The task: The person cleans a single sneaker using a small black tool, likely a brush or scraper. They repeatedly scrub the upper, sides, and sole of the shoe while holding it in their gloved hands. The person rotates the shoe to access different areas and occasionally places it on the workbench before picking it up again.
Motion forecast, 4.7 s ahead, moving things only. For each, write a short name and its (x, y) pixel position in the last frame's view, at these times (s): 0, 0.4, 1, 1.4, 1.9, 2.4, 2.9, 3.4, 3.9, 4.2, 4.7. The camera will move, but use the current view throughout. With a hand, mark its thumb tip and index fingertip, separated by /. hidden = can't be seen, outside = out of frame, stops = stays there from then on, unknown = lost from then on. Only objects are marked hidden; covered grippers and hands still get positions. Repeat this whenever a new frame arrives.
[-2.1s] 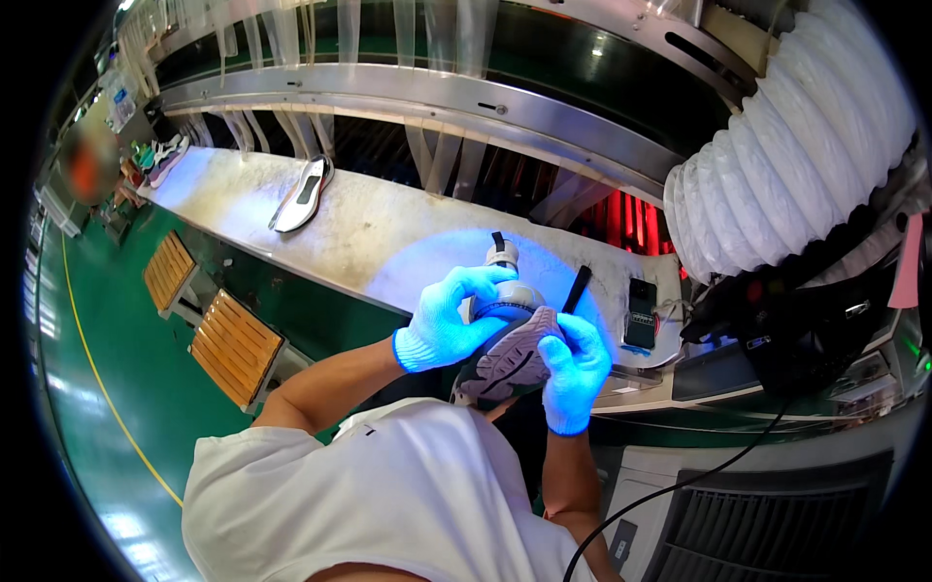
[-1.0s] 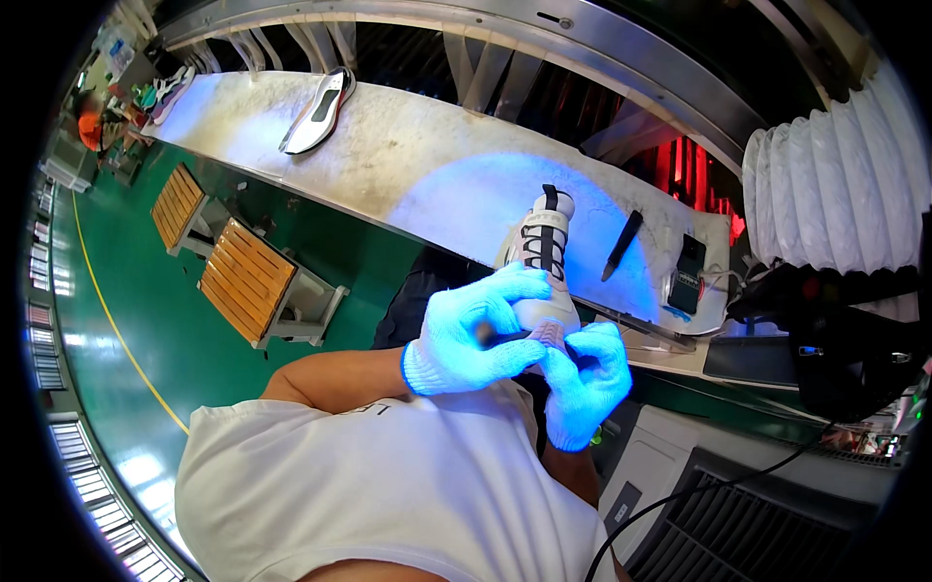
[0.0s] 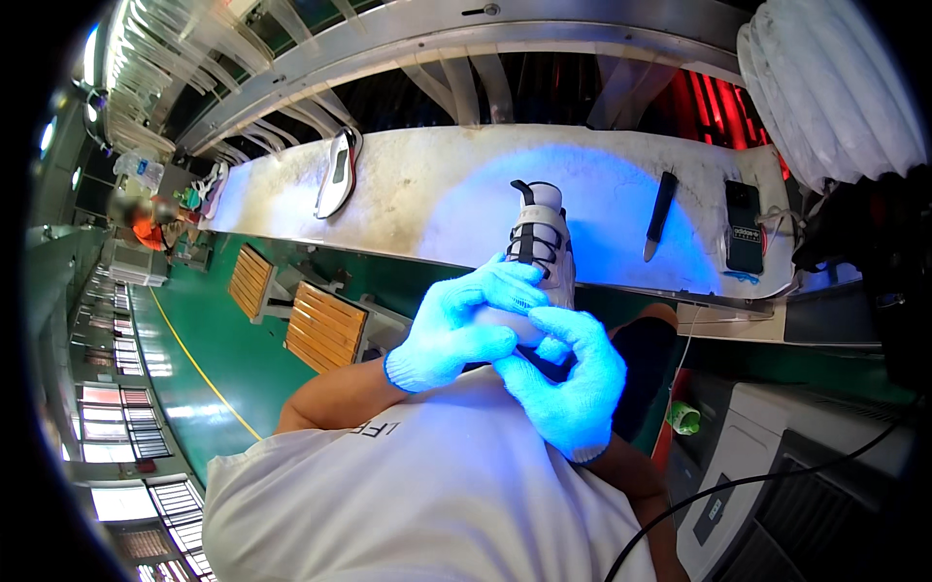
grey, pink and black sneaker: (536, 271) (547, 261) (540, 247) (529, 245) (506, 252) (508, 230) (524, 218) (512, 212) (492, 217) (483, 220) (488, 234)
left hand: (509, 339)/(533, 306) (533, 352)/(545, 292) (500, 328)/(519, 276) (488, 321)/(501, 270) (469, 301)/(471, 254) (469, 277)/(470, 232) (493, 248)/(486, 198) (467, 255)/(460, 206) (471, 250)/(449, 224) (457, 241)/(444, 208) (439, 269)/(455, 209)
right hand: (497, 358)/(532, 309) (508, 339)/(565, 271) (489, 322)/(542, 264) (474, 314)/(529, 266) (477, 317)/(529, 265) (472, 290)/(519, 236) (489, 288)/(547, 229) (488, 278)/(537, 215) (455, 265)/(491, 199) (466, 270)/(512, 204) (478, 295)/(528, 237)

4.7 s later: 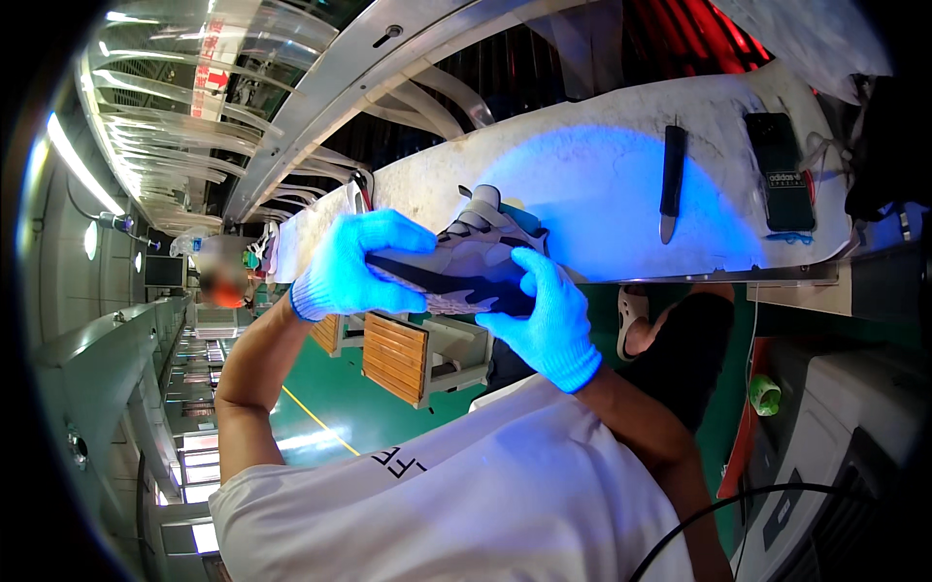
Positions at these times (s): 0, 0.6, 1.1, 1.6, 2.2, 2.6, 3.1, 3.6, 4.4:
grey, pink and black sneaker: (469, 259) (461, 257) (474, 254) (457, 270) (524, 285) (592, 258) (553, 311) (457, 308) (510, 322)
left hand: (419, 308)/(425, 245) (404, 304)/(426, 241) (477, 304)/(449, 251) (465, 269)/(465, 248) (474, 342)/(482, 246) (546, 344)/(542, 298) (570, 369)/(550, 326) (460, 405)/(437, 367) (516, 422)/(508, 386)
right hand: (481, 318)/(517, 249) (473, 313)/(499, 250) (463, 309)/(484, 252) (481, 317)/(500, 247) (557, 339)/(605, 258) (587, 312)/(607, 261) (511, 391)/(573, 277) (440, 389)/(435, 321) (494, 425)/(491, 366)

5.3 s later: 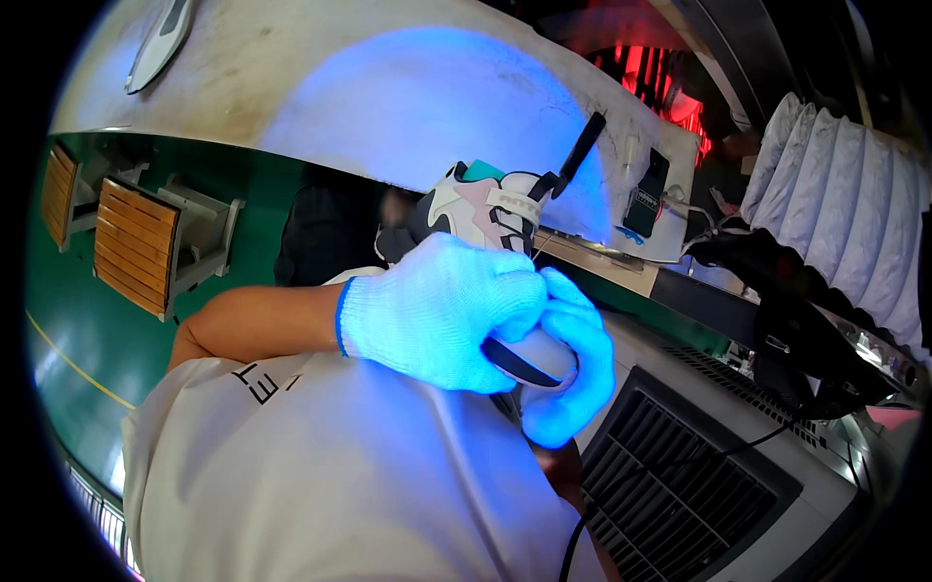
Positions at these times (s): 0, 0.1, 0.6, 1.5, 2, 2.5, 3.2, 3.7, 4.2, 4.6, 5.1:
grey, pink and black sneaker: (492, 255) (495, 256) (485, 248) (502, 246) (471, 160) (472, 165) (456, 162) (481, 133) (594, 187) (586, 223) (589, 224)
left hand: (512, 379)/(501, 327) (516, 375)/(507, 333) (517, 368)/(520, 319) (501, 339)/(496, 269) (466, 230)/(496, 185) (464, 223)/(487, 163) (452, 111)/(477, 85) (413, 136)/(493, 79) (527, 212)/(544, 116) (516, 252)/(551, 141) (503, 238)/(552, 137)
right hand: (500, 385)/(546, 319) (503, 372)/(555, 301) (508, 357)/(538, 295) (509, 353)/(553, 322) (482, 241)/(523, 188) (487, 237)/(523, 187) (515, 191)/(547, 171) (589, 131)/(537, 113) (643, 264)/(677, 132) (600, 344)/(677, 186) (611, 327)/(642, 187)

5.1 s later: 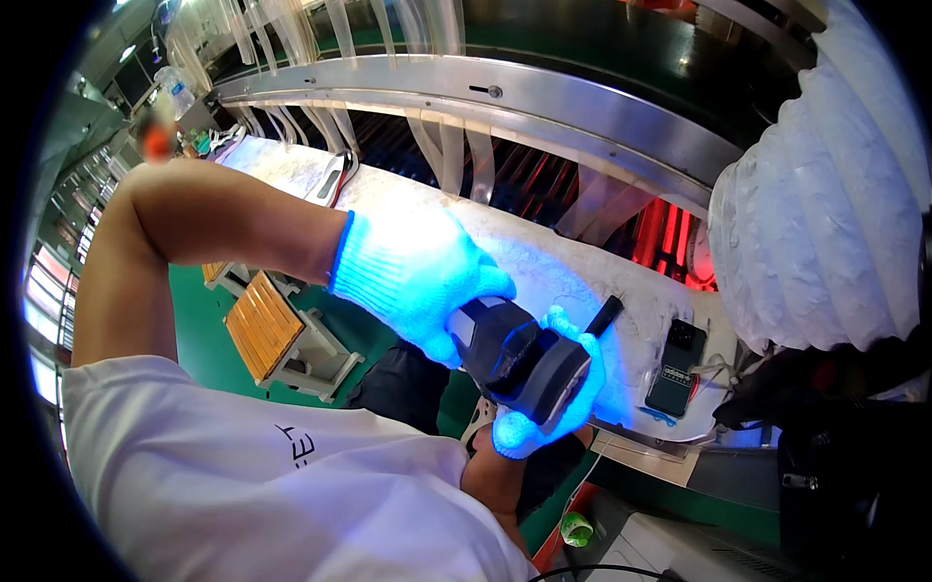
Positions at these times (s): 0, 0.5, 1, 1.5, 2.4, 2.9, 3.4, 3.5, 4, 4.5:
grey, pink and black sneaker: (517, 356) (516, 340) (541, 387) (539, 414) (473, 399) (418, 307) (407, 318) stops
black-handled scraper tool: (601, 320) (601, 320) (601, 320) (601, 320) (601, 320) (601, 320) (503, 329) (456, 315) (450, 321) (465, 330)
left hand: (444, 355)/(500, 294) (452, 345)/(504, 291) (491, 374)/(515, 333) (486, 405)/(511, 375) (439, 442)/(456, 418) (390, 381)/(401, 254) (366, 380)/(395, 278) (367, 380)/(396, 275) (373, 387)/(403, 271) (379, 391)/(413, 291)
right hand: (507, 436)/(594, 333) (510, 418)/(603, 323) (564, 467)/(646, 335) (567, 427)/(618, 367) (504, 482)/(535, 426) (601, 312)/(645, 310) (536, 282)/(532, 284) (530, 262)/(506, 271) (549, 282)/(494, 285) (564, 293)/(512, 297)

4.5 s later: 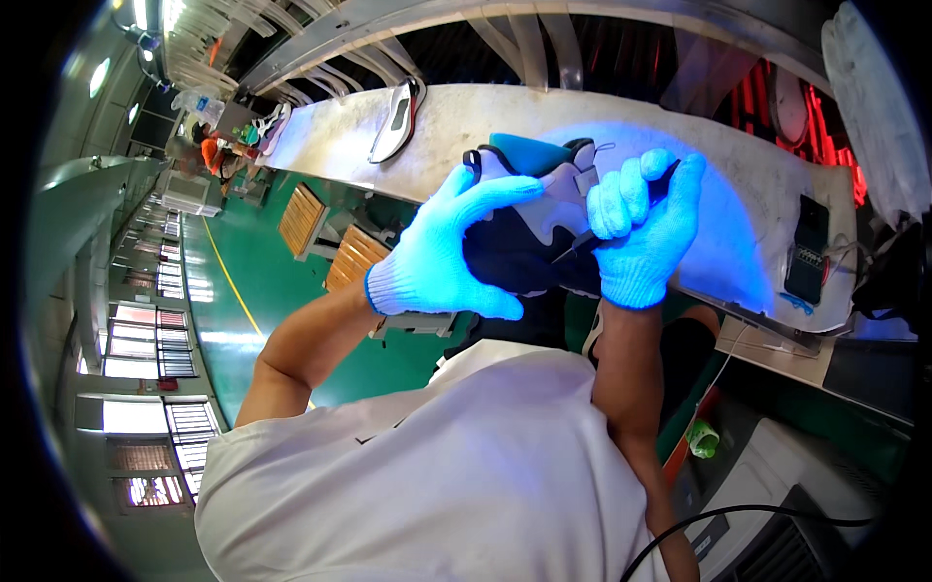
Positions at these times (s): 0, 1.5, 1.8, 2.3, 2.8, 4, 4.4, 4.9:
grey, pink and black sneaker: (532, 218) (589, 240) (605, 223) (602, 226) (600, 222) (607, 211) stops
black-handled scraper tool: (612, 215) (690, 217) (664, 282) (659, 275) (655, 269) (693, 185) (703, 206) (678, 213)
left hand: (517, 309)/(538, 185) (549, 260)/(534, 171) (573, 239)/(574, 165) (582, 251)/(623, 186) (608, 253)/(632, 196) (542, 254)/(569, 153) (578, 244)/(632, 177) (592, 272)/(613, 196)
right hand: (700, 163)/(652, 171) (682, 216)/(691, 185) (621, 293)/(682, 240) (620, 272)/(670, 239) (616, 267)/(669, 232) (657, 186)/(664, 190) (684, 194)/(688, 207) (722, 173)/(700, 185)

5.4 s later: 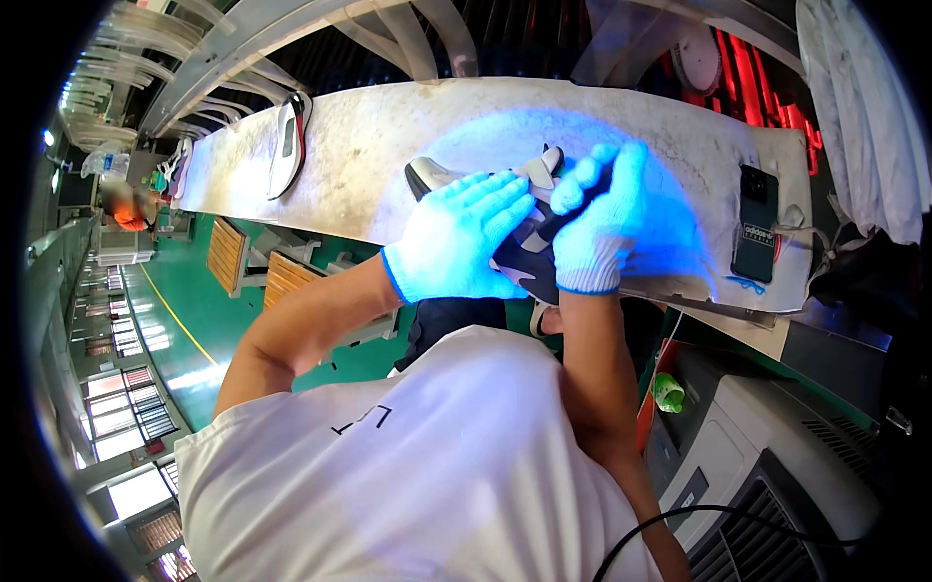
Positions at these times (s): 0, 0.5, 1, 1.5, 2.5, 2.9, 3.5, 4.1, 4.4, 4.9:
grey, pink and black sneaker: (510, 221) (521, 224) (522, 224) (525, 214) (516, 213) (488, 212) (491, 227) (500, 211) (507, 231) (490, 257)
black-handled scraper tool: (571, 208) (604, 232) (608, 237) (616, 223) (592, 225) (672, 171) (669, 188) stops
left hand: (518, 286)/(527, 198) (519, 286)/(527, 214) (525, 286)/(528, 215) (523, 293)/(540, 211) (547, 292)/(550, 223) (548, 275)/(528, 231) (537, 289)/(531, 260) (501, 267)/(467, 161) (489, 285)/(477, 197) (442, 250)/(486, 200)
right hand: (638, 145)/(603, 164) (674, 182)/(643, 194) (686, 197)/(661, 207) (682, 174)/(649, 183) (630, 123)/(602, 143) (620, 203)/(652, 151) (549, 291)/(564, 239) (537, 256)/(565, 203) (542, 276)/(553, 215) (476, 338)/(530, 236)

